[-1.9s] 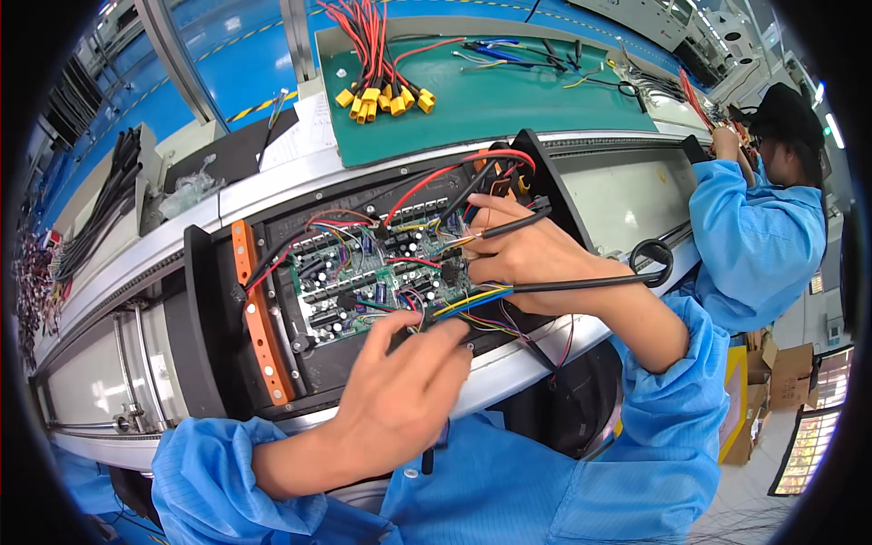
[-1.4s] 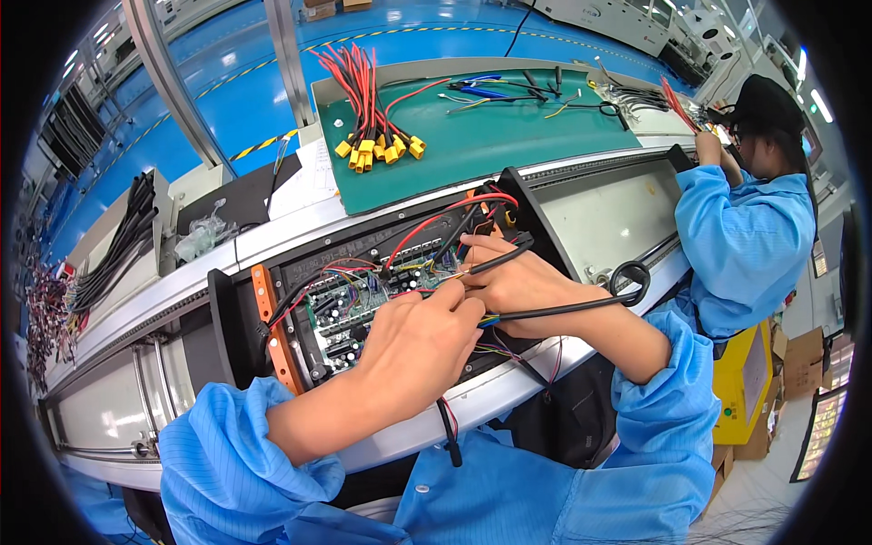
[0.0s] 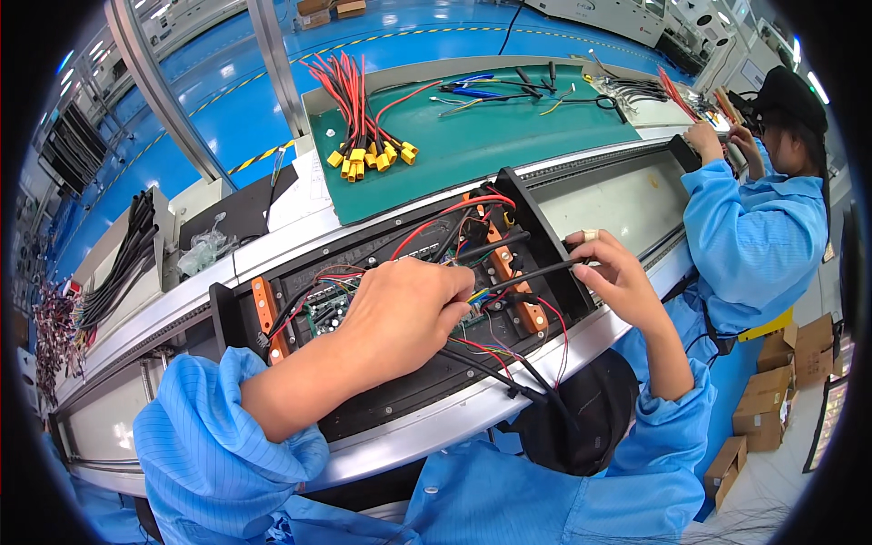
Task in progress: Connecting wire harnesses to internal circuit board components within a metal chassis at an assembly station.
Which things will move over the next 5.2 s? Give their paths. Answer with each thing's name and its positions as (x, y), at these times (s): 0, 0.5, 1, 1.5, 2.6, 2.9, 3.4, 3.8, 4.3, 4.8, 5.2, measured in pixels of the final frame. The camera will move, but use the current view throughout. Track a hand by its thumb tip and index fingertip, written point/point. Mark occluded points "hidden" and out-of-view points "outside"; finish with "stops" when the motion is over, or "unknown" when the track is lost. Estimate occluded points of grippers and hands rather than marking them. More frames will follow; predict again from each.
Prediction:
thick black cable with yellow, blue and green wires: (552, 268) (584, 306) (585, 306) (578, 325) (575, 321) (574, 322) (574, 317) (576, 317) (577, 318) (574, 310) (574, 301)
left hand: (447, 313)/(444, 308) (449, 316)/(449, 307) (411, 389)/(415, 382) (438, 344)/(445, 325) (435, 316)/(428, 318) (430, 319)/(419, 319) (433, 316)/(432, 313) (438, 310)/(442, 307) (446, 307)/(450, 304) (448, 305)/(455, 298) (448, 302)/(453, 295)
right hand: (578, 278)/(572, 257) (625, 319)/(644, 318) (624, 337)/(641, 340) (615, 344)/(636, 340) (607, 341)/(630, 340) (604, 338)/(628, 338) (605, 334)/(626, 333) (605, 340)/(626, 341) (606, 345)/(628, 349) unknown

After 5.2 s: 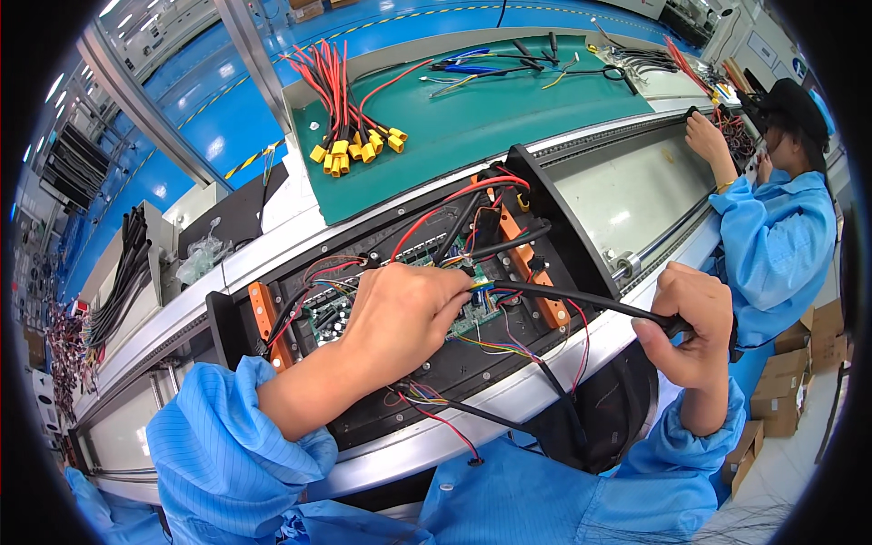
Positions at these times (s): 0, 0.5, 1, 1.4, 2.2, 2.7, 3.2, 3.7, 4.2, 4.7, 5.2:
thick black cable with yellow, blue and green wires: (593, 298) (597, 280) (589, 280) (589, 279) (585, 282) (583, 297) (582, 316) (574, 273) (569, 259) (566, 257) (578, 284)
left hand: (452, 302)/(457, 293) (446, 301)/(451, 292) (443, 299)/(436, 301) (443, 301)/(444, 294) (433, 304)/(431, 301) (439, 299)/(432, 302) (435, 307)/(432, 308) (433, 311)/(432, 314) (437, 310)/(429, 316) (462, 315)/(474, 279) (469, 325)/(477, 298)
right hand: (628, 330)/(656, 333) (626, 307)/(657, 310) (622, 316)/(653, 320) (622, 311)/(654, 315) (621, 310)/(654, 320) (620, 319)/(653, 329) (611, 345)/(651, 348) (602, 276)/(624, 267) (606, 249)/(594, 237) (608, 251)/(567, 253) (609, 276)/(561, 274)

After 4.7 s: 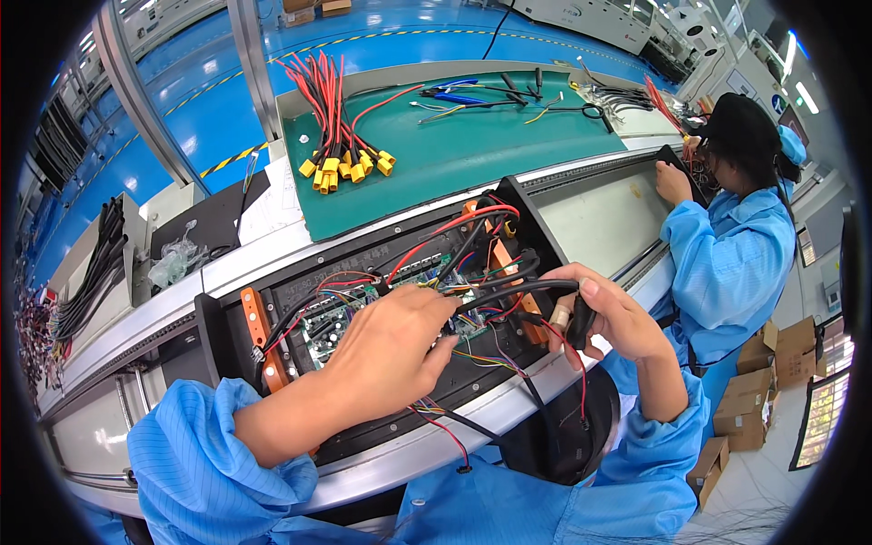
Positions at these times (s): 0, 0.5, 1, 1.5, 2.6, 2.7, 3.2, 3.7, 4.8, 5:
black fixture tray with circuit boards: (395, 312) (395, 312) (395, 312) (395, 312) (395, 312) (395, 312) (395, 312) (395, 312) (384, 328) (312, 332)
thick black cable with yellow, blue and green wires: (538, 285) (548, 311) (551, 317) (551, 337) (525, 302) (522, 301) (502, 296) (429, 333) stops
left hand: (444, 337)/(457, 303) (451, 346)/(458, 321) (462, 341)/(480, 310) (469, 343)/(490, 332) (472, 333)/(483, 329) (474, 333)/(482, 327) (437, 320)/(436, 319) (392, 332)/(393, 328) (219, 408)/(228, 368) (82, 377)/(118, 320)
right hand: (581, 281)/(543, 282) (582, 304)/(537, 300) (586, 308)/(548, 302) (588, 314)/(563, 294) (540, 289)/(534, 282) (537, 288)/(530, 277) (556, 301)/(548, 274) (589, 290)/(579, 268) (590, 239)/(555, 235) (675, 207)/(615, 185)

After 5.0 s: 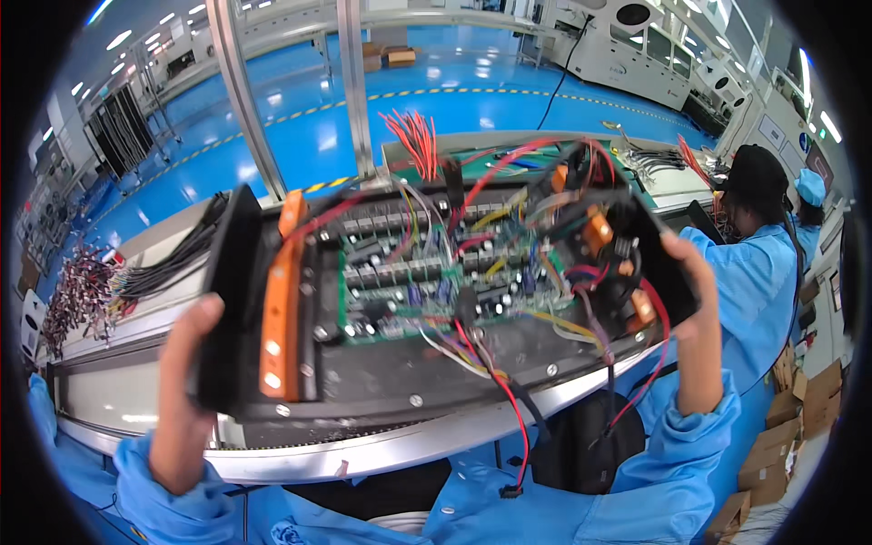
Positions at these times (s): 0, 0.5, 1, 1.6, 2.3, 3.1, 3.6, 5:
black fixture tray with circuit boards: (443, 289) (328, 48) (323, 118) (411, 351) (409, 350) (415, 352) (412, 358) (417, 345)
right hand: (664, 235)/(625, 224) (757, 68)/(703, 25) (753, 69)/(701, 52) (588, 340)/(562, 279) (563, 338)/(545, 280) (562, 344)/(547, 280) (560, 344)/(540, 280) (558, 339)/(544, 287)

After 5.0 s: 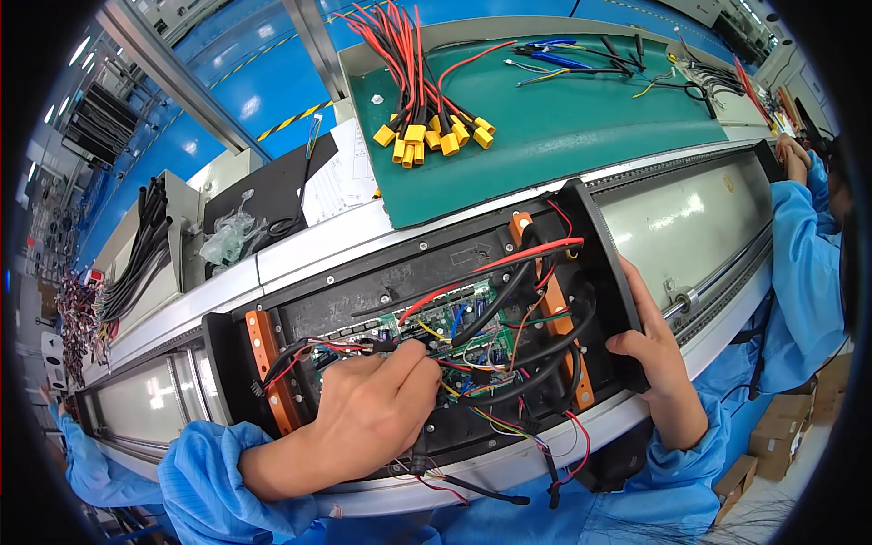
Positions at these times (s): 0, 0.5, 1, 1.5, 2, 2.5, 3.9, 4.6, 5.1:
thin black cable with multicolored wires: (549, 465) (549, 465) (549, 465) (549, 465) (549, 465) (549, 465) (602, 362) (601, 367) (601, 373)
left hand: (423, 381)/(428, 378) (428, 393)/(435, 381) (447, 396)/(457, 384) (453, 394)/(462, 381) (466, 386)/(469, 377) (454, 399)/(464, 377) (450, 475)/(478, 464) (460, 478)/(483, 466) (452, 391)/(450, 382)
right hand: (614, 352)/(599, 253) (614, 354)/(596, 253) (614, 351)/(596, 249) (615, 354)/(596, 252) (617, 350)/(597, 249) (628, 334)/(616, 253) (653, 330)/(645, 312) (628, 315)/(612, 293) (646, 345)/(632, 308)

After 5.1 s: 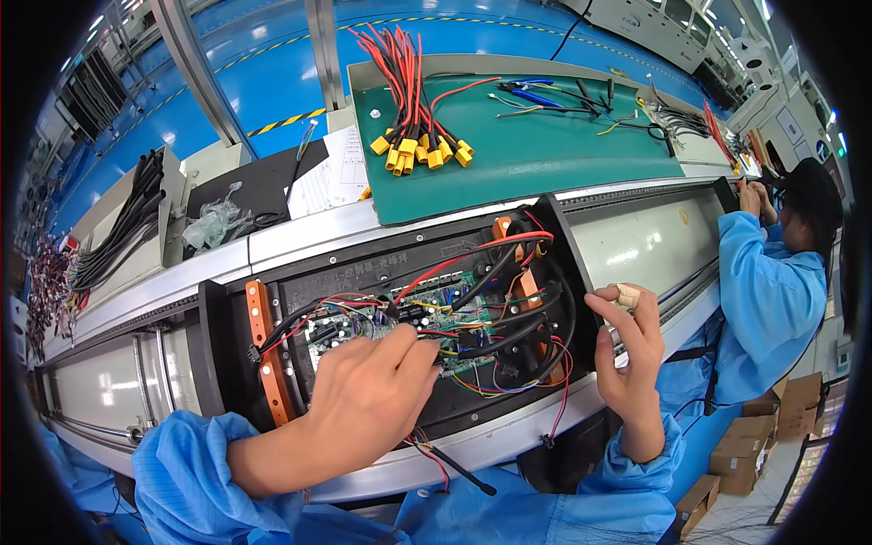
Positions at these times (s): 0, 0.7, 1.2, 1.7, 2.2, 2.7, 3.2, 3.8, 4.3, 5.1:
red and black lead with yellow connector: (432, 105) (432, 105) (432, 105) (436, 102) (474, 86) (614, 84) (700, 319) (554, 363) (506, 354) (504, 345)
left hand: (425, 370)/(424, 359) (422, 360)/(435, 349) (436, 354)/(445, 344) (386, 394)/(391, 384) (306, 372)/(310, 360) (449, 229)/(458, 196) (453, 383)/(462, 374) (439, 375)/(447, 362) (420, 365)/(425, 351) (421, 358)/(428, 345)
right hand: (599, 340)/(585, 304) (582, 336)/(573, 300) (632, 325)/(629, 291) (473, 146)/(459, 140) (494, 83)/(491, 73) unknown

